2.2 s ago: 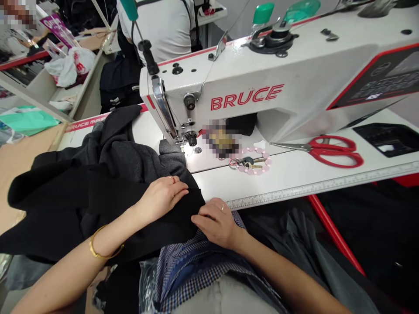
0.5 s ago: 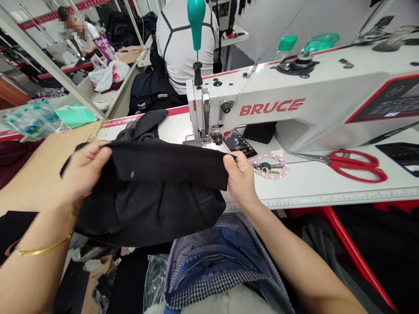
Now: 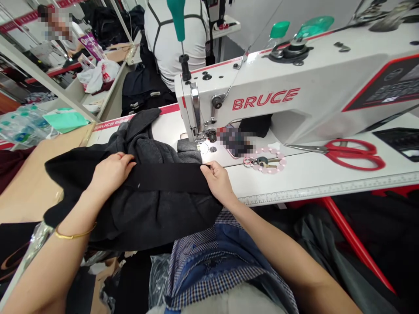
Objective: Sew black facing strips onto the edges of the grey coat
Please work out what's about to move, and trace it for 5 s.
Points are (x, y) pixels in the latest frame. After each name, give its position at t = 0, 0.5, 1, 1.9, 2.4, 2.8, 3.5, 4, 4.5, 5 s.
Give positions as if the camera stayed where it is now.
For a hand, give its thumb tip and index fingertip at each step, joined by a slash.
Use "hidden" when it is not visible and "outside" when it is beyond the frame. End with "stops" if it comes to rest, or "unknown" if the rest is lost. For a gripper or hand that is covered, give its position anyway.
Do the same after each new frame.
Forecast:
black facing strip: (147, 176) (128, 179) (136, 177) (134, 158) (142, 160) (146, 158) (147, 158) (143, 165) (145, 162) (150, 161)
dark grey coat: (141, 202) (145, 162) (145, 159) (139, 145) (143, 146) (147, 148) (148, 149) (143, 152) (146, 151) (148, 150)
left hand: (141, 165)/(137, 162) (209, 174)/(208, 170) (201, 161)/(195, 169) (195, 149)/(193, 156) (193, 150)/(191, 159) (194, 151)/(194, 157) (196, 152)/(196, 157) (196, 151)/(198, 153) (195, 143)/(195, 147) (197, 144)/(196, 146)
right hand: (203, 167)/(202, 170) (209, 168)/(210, 176) (207, 179)/(210, 190) (200, 162)/(207, 170) (203, 163)/(208, 166) (200, 165)/(201, 160) (200, 166)/(200, 159) (203, 166)/(203, 161) (204, 164)/(204, 160) (205, 161)/(205, 159)

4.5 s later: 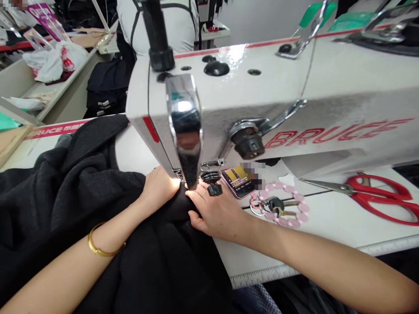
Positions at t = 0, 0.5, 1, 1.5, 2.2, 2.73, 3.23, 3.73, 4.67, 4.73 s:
black facing strip: (82, 220) (94, 215) (67, 229) (88, 220) (91, 213) (101, 212) (86, 211) (86, 212) (84, 220) (80, 222)
dark grey coat: (92, 190) (99, 186) (79, 191) (93, 189) (94, 185) (101, 183) (86, 186) (90, 182) (83, 181) (82, 180)
left hand: (179, 172)/(178, 176) (181, 172)/(179, 172) (184, 205)/(186, 189) (185, 201)/(185, 194) (185, 200)/(186, 194) (169, 211)/(186, 200) (176, 182)/(173, 194) (179, 188)/(167, 205) (168, 295)/(165, 277) (167, 286)/(154, 285)
right hand: (192, 210)/(191, 200) (192, 205)/(193, 199) (192, 206)/(192, 198) (192, 206)/(192, 196) (201, 179)/(197, 191) (206, 214)/(200, 216) (199, 225)/(188, 214) (194, 212)/(187, 214) (198, 247)/(183, 238) (201, 250)/(181, 242)

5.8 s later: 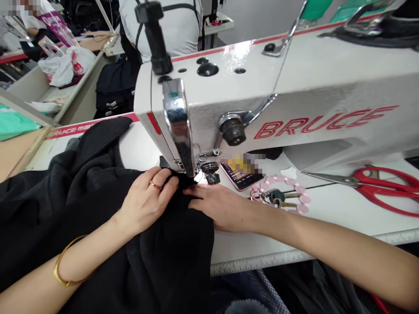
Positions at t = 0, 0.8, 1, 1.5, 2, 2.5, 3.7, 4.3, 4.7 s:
black facing strip: (82, 214) (95, 208) (98, 205) (99, 206) (97, 206) (101, 205) (94, 207) (97, 207) (98, 205)
dark grey coat: (92, 181) (101, 176) (101, 175) (99, 176) (101, 175) (103, 175) (97, 178) (100, 177) (101, 176)
left hand: (172, 185)/(176, 176) (178, 198)/(184, 196) (178, 199)/(186, 195) (183, 200)/(181, 202) (184, 197)/(187, 194) (186, 195)/(186, 196) (179, 191)/(187, 187) (179, 189)/(180, 190) (181, 184)/(175, 188)
right hand: (195, 213)/(188, 209) (198, 224)/(186, 216) (198, 226)/(188, 215) (200, 224)/(190, 216) (201, 215)/(195, 212) (203, 216)/(198, 216) (196, 201)/(194, 204) (198, 213)/(193, 213) (198, 213)/(195, 216)

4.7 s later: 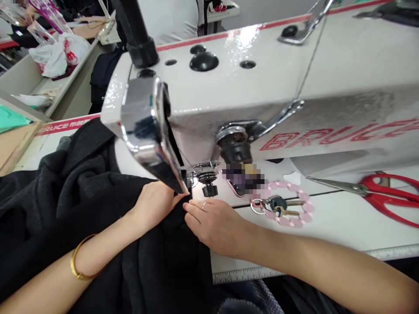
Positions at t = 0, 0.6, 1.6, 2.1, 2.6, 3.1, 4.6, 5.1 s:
black facing strip: (85, 214) (84, 215) (86, 218) (87, 213) (88, 212) (79, 222) (84, 220) (86, 218)
dark grey coat: (88, 181) (85, 182) (83, 186) (87, 182) (86, 180) (82, 187) (87, 186) (86, 186)
left hand: (177, 188)/(171, 192) (170, 191)/(172, 195) (170, 202)/(179, 197) (176, 198)/(181, 196) (175, 196)/(182, 193) (176, 204)/(187, 191) (182, 214)/(184, 188) (176, 212)/(183, 197)
right hand: (193, 221)/(191, 223) (196, 224)/(193, 226) (194, 225)/(192, 228) (193, 227)/(190, 227) (193, 227)/(190, 228) (193, 200)/(188, 199) (189, 210)/(192, 198) (191, 210)/(191, 191)

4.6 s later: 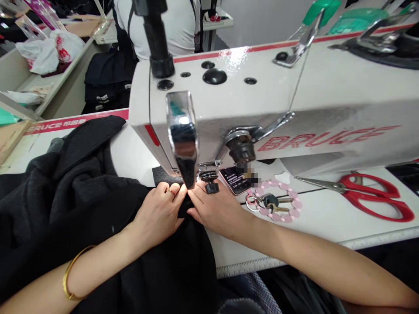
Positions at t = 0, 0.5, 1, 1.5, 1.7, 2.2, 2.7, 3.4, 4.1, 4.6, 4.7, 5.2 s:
black facing strip: (85, 220) (88, 218) (87, 207) (88, 204) (89, 204) (89, 208) (99, 210) (95, 212) (98, 213) stops
dark grey coat: (88, 186) (88, 186) (87, 173) (88, 173) (90, 174) (93, 176) (75, 192) (72, 195) (73, 199) (90, 184) stops
left hand: (182, 213)/(184, 188) (176, 212)/(183, 197) (176, 202)/(181, 194) (178, 197)/(179, 193) (177, 196)/(178, 194) (179, 194)/(177, 194) (184, 194)/(184, 196) (181, 197)/(183, 200) (184, 205)/(182, 209) (182, 195)/(186, 195) (182, 197)/(186, 198) (187, 206)/(188, 202)
right hand: (189, 209)/(192, 197) (191, 209)/(191, 191) (191, 201)/(194, 197) (194, 196)/(194, 191) (195, 195)/(191, 187) (205, 204)/(197, 202) (195, 215)/(192, 213) (199, 220)/(194, 217) (199, 220)/(194, 219) (194, 200)/(196, 202) (196, 199)/(198, 204) (194, 203)/(196, 206)

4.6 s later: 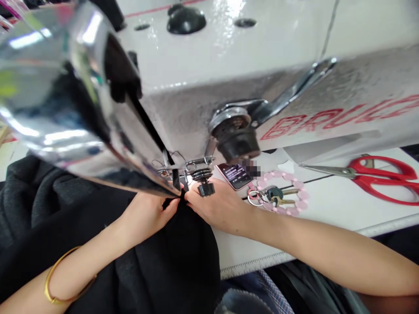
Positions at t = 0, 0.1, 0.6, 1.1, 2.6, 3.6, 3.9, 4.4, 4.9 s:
black facing strip: (75, 225) (76, 225) (77, 226) (72, 225) (66, 249) (76, 227) (76, 227) (74, 227) (71, 227)
dark grey coat: (62, 196) (63, 196) (61, 198) (60, 197) (76, 182) (36, 214) (36, 213) (35, 211) (31, 211)
left hand: (176, 197)/(181, 196) (176, 198)/(181, 199) (182, 208)/(184, 203) (168, 186)/(168, 183) (179, 201)/(187, 198) (179, 198)/(186, 199) (178, 198)/(185, 198) (178, 196)/(182, 201) (180, 190)/(176, 202)
right hand: (190, 201)/(193, 202) (192, 199)/(194, 204) (190, 204)/(193, 207) (197, 225)/(183, 214) (197, 226)/(194, 227) (196, 224)/(194, 225) (196, 225)/(194, 225) (196, 224)/(193, 224) (198, 220)/(198, 223)

